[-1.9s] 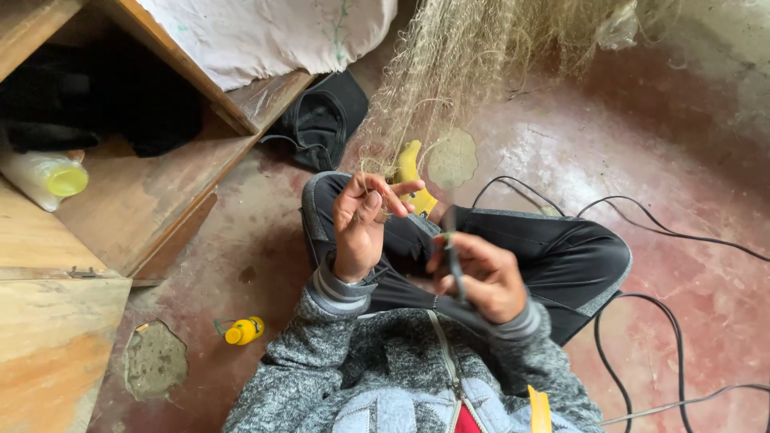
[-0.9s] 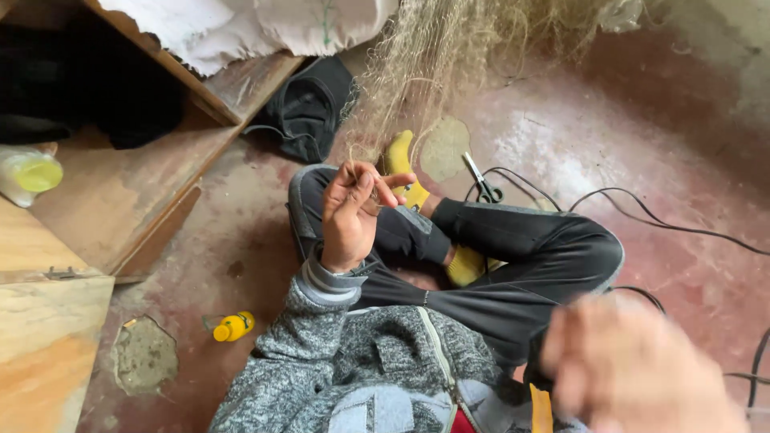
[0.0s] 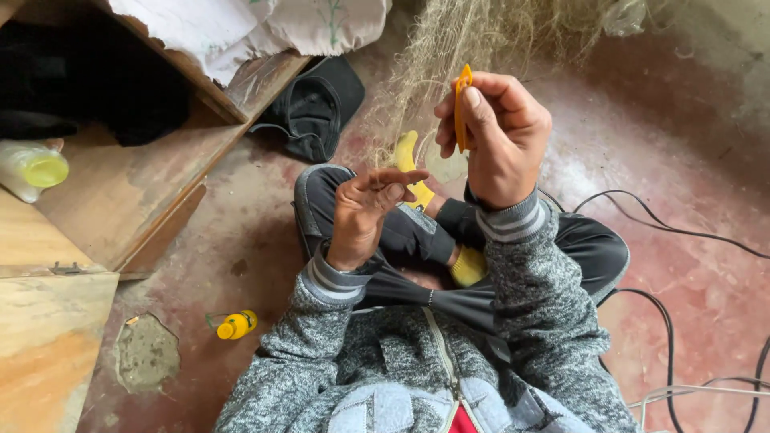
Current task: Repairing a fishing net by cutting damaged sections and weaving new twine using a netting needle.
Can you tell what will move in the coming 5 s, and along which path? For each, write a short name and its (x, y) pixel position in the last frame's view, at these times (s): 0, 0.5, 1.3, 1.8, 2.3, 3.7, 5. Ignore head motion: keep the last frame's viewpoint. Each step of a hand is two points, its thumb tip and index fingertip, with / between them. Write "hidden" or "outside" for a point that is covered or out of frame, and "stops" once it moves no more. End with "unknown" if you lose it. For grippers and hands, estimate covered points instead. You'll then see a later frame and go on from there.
orange netting needle: (462, 108) (447, 96) (453, 98) (531, 69) (645, 52) (441, 165) (440, 186)
pale mesh fishing net: (451, 54) (460, 45) (470, 43) (463, 56) (448, 60) (463, 63) (452, 69)
left hand: (402, 189)/(410, 179) (431, 208)/(430, 175) (431, 202)/(433, 178) (395, 190)/(397, 199) (383, 181)/(386, 192) (384, 177)/(389, 182) (386, 198)/(391, 200)
right hand: (471, 94)/(459, 87) (458, 86)/(446, 76) (471, 90)/(458, 80) (556, 63)/(543, 50) (680, 46)/(674, 32) (454, 163)/(447, 158) (433, 195)/(434, 194)

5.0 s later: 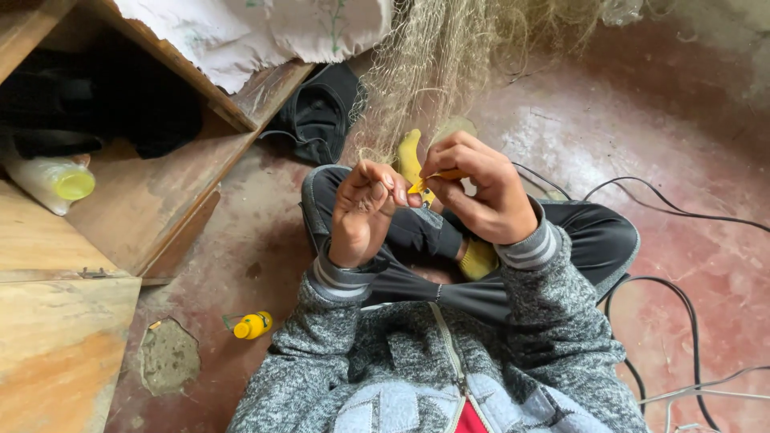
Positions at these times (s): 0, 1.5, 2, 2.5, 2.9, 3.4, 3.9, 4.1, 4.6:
orange netting needle: (438, 179) (431, 189) (432, 177) (463, 211) (548, 231) (459, 197) (472, 181) stops
pale mesh fishing net: (436, 60) (445, 60) (452, 58) (445, 57) (442, 61) (438, 63) stops
left hand: (381, 187)/(386, 189) (403, 184)/(406, 187) (403, 187)/(408, 189) (391, 182)/(397, 188) (393, 182)/(396, 187) (396, 185)/(398, 188) (386, 179)/(393, 157) (391, 175)/(399, 162) (394, 172)/(402, 165)
right hand: (423, 179)/(423, 178) (441, 190)/(444, 157) (444, 178)/(440, 156) (466, 222)/(451, 214) (501, 238)/(512, 190) (410, 177)/(407, 176) (425, 158)/(422, 159) stops

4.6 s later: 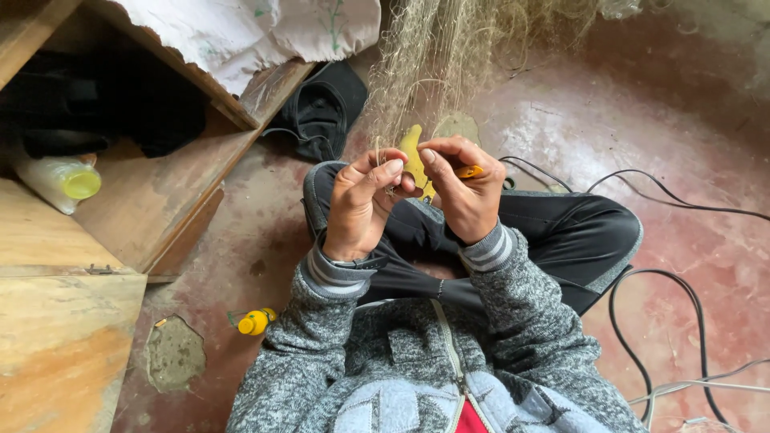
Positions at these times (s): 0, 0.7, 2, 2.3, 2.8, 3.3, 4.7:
orange netting needle: (468, 172) (467, 178) (483, 163) (495, 168) (520, 119) (523, 137) (466, 161)
pale mesh fishing net: (436, 60) (433, 58) (427, 59) (424, 58) (428, 49) (417, 31) (435, 28)
left hand: (396, 165)/(404, 159) (390, 155)/(392, 151) (393, 151)/(396, 152) (382, 152)/(388, 154) (379, 151)/(384, 152) (366, 147)/(375, 156) (390, 125)/(394, 138)
right hand: (424, 149)/(423, 145) (438, 179)/(429, 171) (419, 145)/(408, 148) (432, 142)/(422, 148) (470, 83)/(460, 95) (479, 117)/(472, 124) (441, 163)/(434, 138)

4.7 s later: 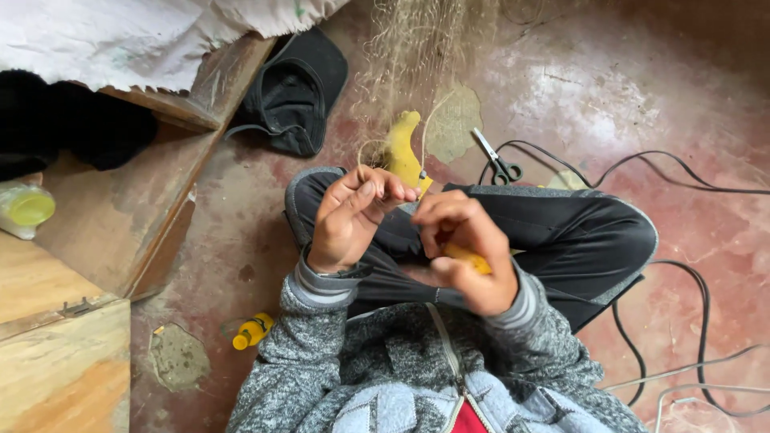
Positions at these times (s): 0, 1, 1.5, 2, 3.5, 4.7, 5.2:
orange netting needle: (466, 257) (484, 259) (503, 269) (453, 280) (518, 218) (509, 220) (420, 242)
pale mesh fishing net: (423, 51) (444, 42) (453, 39) (464, 49) (437, 66) (423, 73) (416, 83)
left hand: (372, 184)/(377, 196) (394, 195)/(403, 215) (395, 193)/(405, 202) (412, 208)/(421, 211) (342, 193)/(355, 197) (364, 203)/(371, 207) (357, 221)/(366, 227)
right hand: (434, 260)/(425, 221) (443, 217)/(435, 212) (479, 229)/(451, 205) (415, 247)/(403, 240) (572, 193)/(502, 153) (502, 219)/(482, 202) (438, 236)/(420, 238)

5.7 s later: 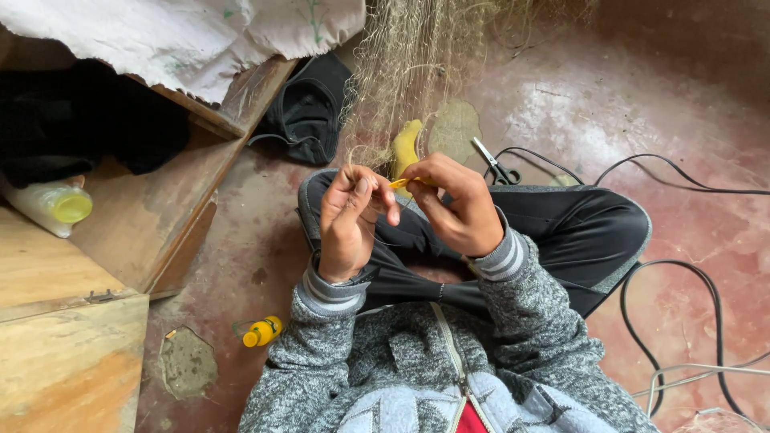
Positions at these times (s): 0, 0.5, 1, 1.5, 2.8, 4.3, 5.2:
orange netting needle: (405, 183) (382, 202) (522, 200) (521, 216) (440, 189) (453, 138) (383, 157)
left hand: (364, 179)/(372, 187) (369, 185)/(376, 191) (366, 184)/(376, 192) (340, 190)/(361, 200) (335, 197)/(346, 197) (373, 210)/(372, 201) (327, 212)/(340, 226)
right hand: (409, 183)/(401, 181) (394, 201)/(378, 195) (535, 207)/(540, 196) (489, 220)/(477, 214) (429, 193)/(429, 193) (410, 121)/(402, 126) (405, 159)/(383, 151)

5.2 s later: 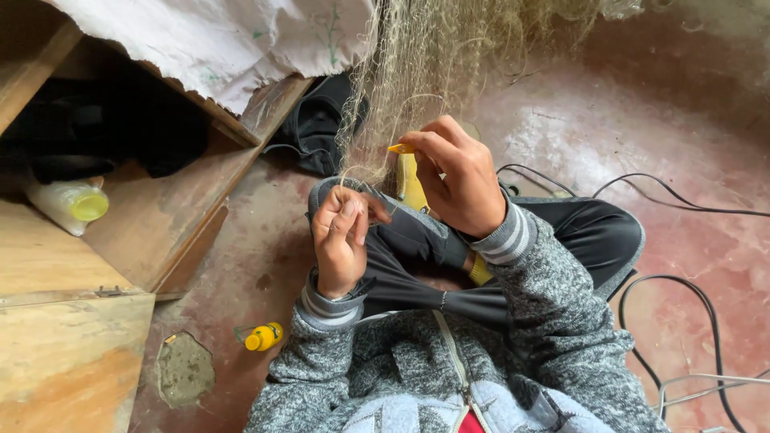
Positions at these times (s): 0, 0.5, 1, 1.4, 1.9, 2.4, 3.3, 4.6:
orange netting needle: (403, 149) (394, 155) (389, 158) (336, 314) (336, 344) (357, 355) (417, 168) (465, 263)
pale mesh fishing net: (427, 60) (425, 57) (433, 40) (435, 43) (439, 49) (441, 52) (436, 57) (438, 48)
left hand: (348, 200)/(359, 215) (351, 202)/(362, 215) (349, 186)/(368, 205) (365, 174)/(381, 186) (395, 189)/(395, 193) (397, 192)/(400, 195) (389, 197)/(394, 200) (369, 190)/(379, 199)
right hand: (422, 152)/(403, 143) (407, 150)/(397, 154) (386, 148)/(384, 153) (339, 311)/(328, 305) (345, 343)/(328, 355) (353, 351)/(329, 360) (430, 170)/(422, 157) (461, 264)/(439, 262)

